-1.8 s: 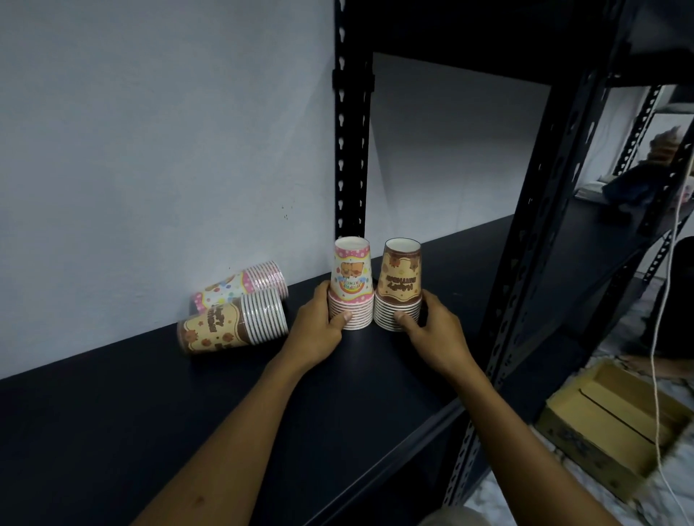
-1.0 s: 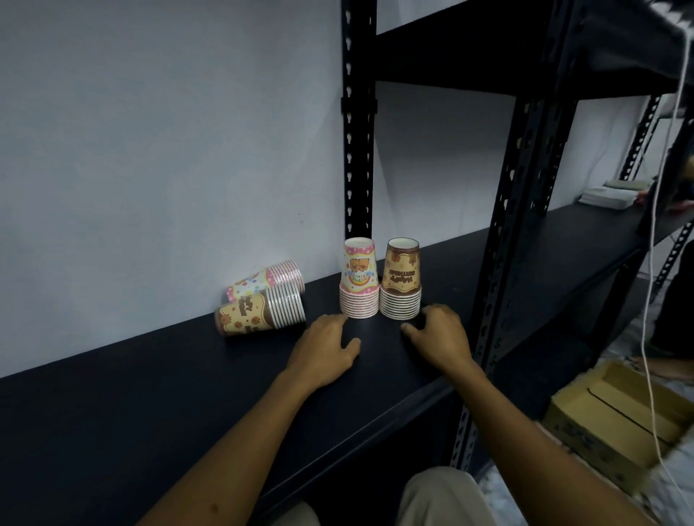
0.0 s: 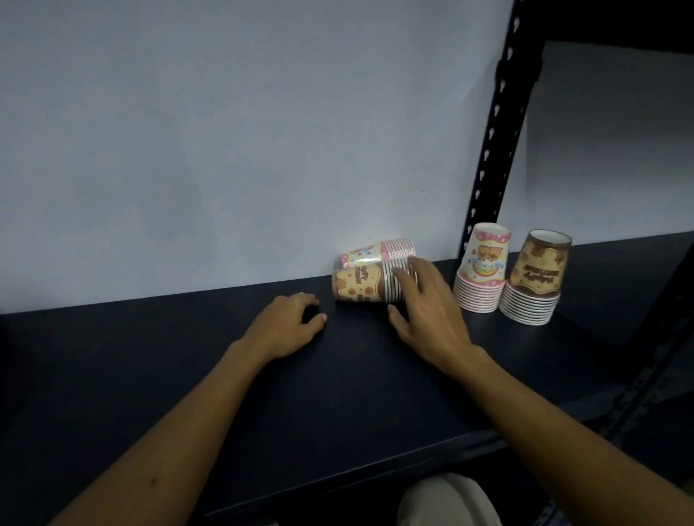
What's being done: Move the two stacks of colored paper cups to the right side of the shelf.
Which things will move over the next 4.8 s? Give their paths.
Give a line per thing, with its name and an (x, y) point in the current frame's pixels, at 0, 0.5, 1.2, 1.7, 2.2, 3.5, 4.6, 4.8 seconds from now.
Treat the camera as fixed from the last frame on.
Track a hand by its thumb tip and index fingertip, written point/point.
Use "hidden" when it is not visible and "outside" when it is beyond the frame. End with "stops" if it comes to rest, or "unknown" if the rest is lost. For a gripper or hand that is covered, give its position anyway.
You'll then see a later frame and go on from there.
pink patterned paper cup stack: (377, 253) (377, 253) (368, 261) (353, 251) (361, 269) (363, 262) (461, 292) (476, 291)
brown birthday paper cup stack: (373, 283) (372, 269) (409, 264) (407, 265) (407, 266) (409, 264) (523, 301) (538, 301)
left hand: (325, 316)/(319, 301) (330, 299)/(323, 292) (352, 279)/(342, 253) (335, 246)/(325, 232) (370, 253)/(345, 229) (360, 282)/(349, 256) (455, 316)/(442, 285) (469, 317)/(457, 286)
right hand: (395, 310)/(400, 273) (381, 291)/(388, 255) (398, 270)/(421, 254) (397, 272)/(421, 255) (399, 273)/(418, 255) (404, 280)/(423, 253) (511, 323)/(545, 292) (524, 324)/(562, 296)

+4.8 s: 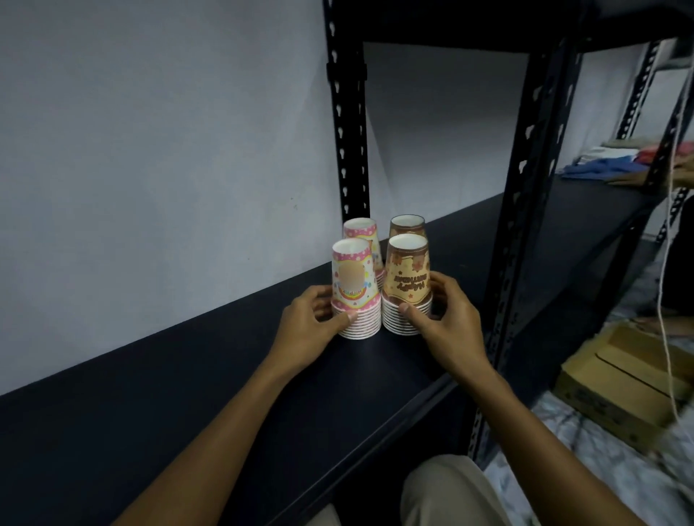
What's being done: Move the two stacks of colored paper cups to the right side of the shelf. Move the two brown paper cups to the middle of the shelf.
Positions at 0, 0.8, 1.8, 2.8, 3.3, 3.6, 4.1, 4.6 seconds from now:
left hand: (354, 315)/(339, 287) (359, 322)/(343, 293) (351, 329)/(332, 292) (150, 496)/(136, 462) outside unknown
right hand: (401, 307)/(425, 272) (413, 312)/(433, 278) (418, 318)/(445, 284) (224, 445)/(228, 409) outside outside outside outside

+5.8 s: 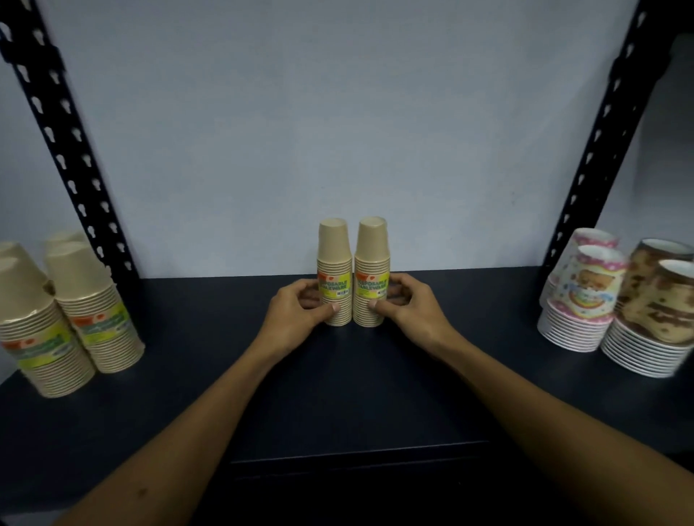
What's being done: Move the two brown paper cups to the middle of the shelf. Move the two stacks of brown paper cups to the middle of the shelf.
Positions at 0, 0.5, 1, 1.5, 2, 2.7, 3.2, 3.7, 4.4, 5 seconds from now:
plain tan paper cup stack: (35, 331) (35, 331) (35, 331) (35, 331) (35, 331) (35, 331) (35, 331) (35, 331) (43, 329) (230, 304)
plain tan paper cup stack: (94, 309) (94, 309) (94, 309) (94, 309) (94, 309) (94, 309) (94, 309) (94, 309) (105, 310) (272, 299)
left hand: (339, 307)/(327, 283) (338, 298)/(324, 278) (337, 301)/(324, 276) (336, 303)/(325, 278) (336, 305)/(323, 279) (303, 338)/(290, 327) (170, 395)/(152, 390) (50, 396)/(27, 388) (68, 371)/(40, 351) (240, 350)/(225, 323)
right hand: (369, 302)/(375, 279) (367, 293)/(371, 270) (367, 296)/(371, 273) (366, 295)/(372, 274) (364, 296)/(372, 273) (372, 336)/(391, 336) (239, 380)/(259, 359) (135, 372)/(159, 342) (114, 350)/(120, 316) (278, 337)/(280, 305)

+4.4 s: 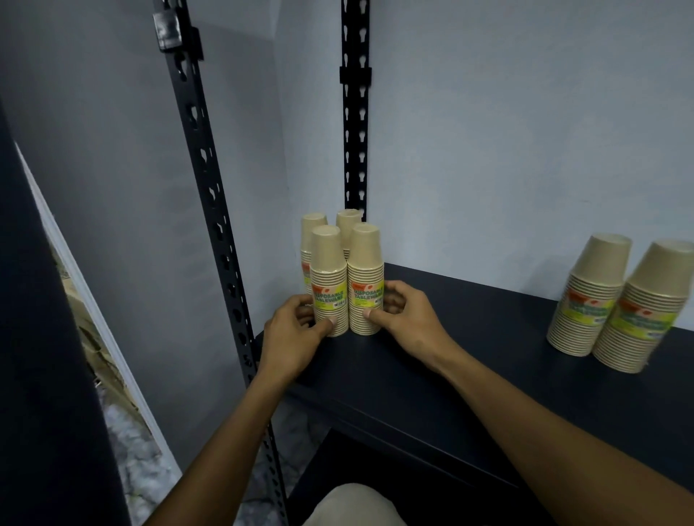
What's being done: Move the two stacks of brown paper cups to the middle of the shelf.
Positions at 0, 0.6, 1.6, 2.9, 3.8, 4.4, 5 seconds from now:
plain tan paper cup stack: (329, 281) (471, 305) (605, 325) (600, 318) (604, 320) (604, 312) (604, 312)
plain tan paper cup stack: (365, 279) (520, 312) (676, 342) (668, 334) (667, 335) (657, 337) (657, 337)
left hand: (335, 317)/(319, 296) (469, 353)/(455, 320) (589, 381)/(573, 341) (573, 371)/(560, 342) (571, 370)/(554, 336) (549, 400)/(524, 356) (394, 366)/(366, 330)
right hand: (364, 312)/(369, 286) (514, 354)/(520, 322) (651, 396)/(669, 351) (655, 392)/(662, 354) (651, 395)/(667, 364) (622, 450)/(620, 417) (428, 377)/(435, 357)

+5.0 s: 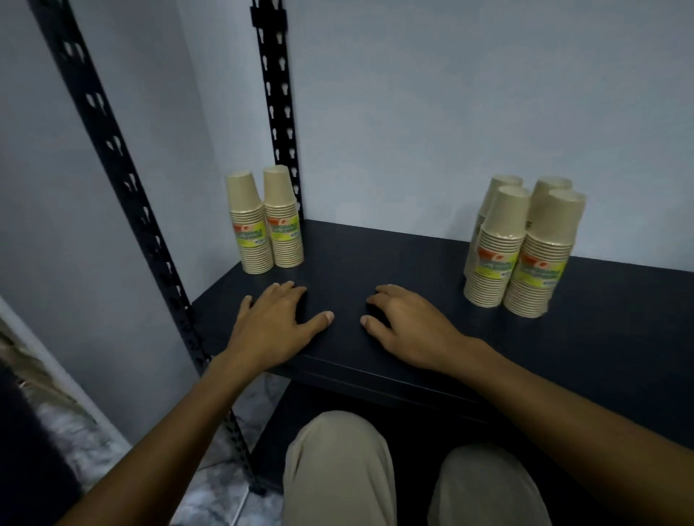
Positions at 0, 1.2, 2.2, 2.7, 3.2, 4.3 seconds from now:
plain tan paper cup stack: (250, 223) (252, 227) (428, 270) (480, 275) (498, 272) (500, 271)
plain tan paper cup stack: (283, 217) (287, 223) (477, 281) (537, 288) (554, 283) (556, 280)
left hand: (331, 311)/(305, 284) (265, 259)/(246, 234) (429, 319)/(418, 276) (482, 323)/(466, 288) (502, 318)/(472, 279) (499, 327)/(482, 287)
right hand: (362, 317)/(369, 300) (286, 259)/(298, 230) (471, 337)/(475, 293) (520, 341)/(540, 309) (533, 332)/(557, 301) (537, 337)/(561, 306)

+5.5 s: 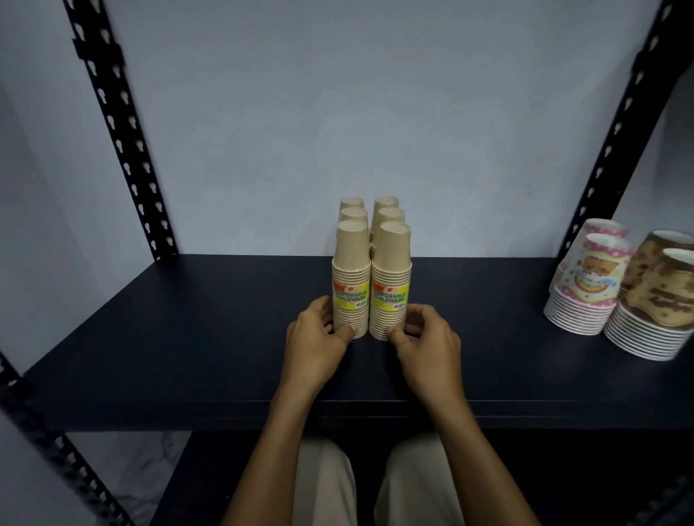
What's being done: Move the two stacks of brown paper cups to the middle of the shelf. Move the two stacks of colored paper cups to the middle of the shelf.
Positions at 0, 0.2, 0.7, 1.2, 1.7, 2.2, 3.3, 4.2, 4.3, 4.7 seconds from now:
pink patterned paper cup stack: (590, 284) (590, 284) (590, 284) (590, 284) (590, 284) (549, 277) (434, 252) stops
brown birthday paper cup stack: (656, 304) (656, 304) (656, 304) (656, 304) (653, 304) (605, 292) (477, 259) stops
left hand: (354, 326)/(335, 293) (336, 317)/(316, 291) (456, 375)/(453, 352) (548, 364)/(537, 335) (601, 321)/(550, 261) (556, 308)/(531, 269) (441, 286)/(414, 262) stops
right hand: (392, 327)/(401, 307) (401, 327)/(415, 306) (496, 374)/(496, 366) (635, 379)/(638, 363) (647, 337)/outside (598, 317)/(623, 284) (478, 284)/(492, 255) (482, 288)/(497, 254) stops

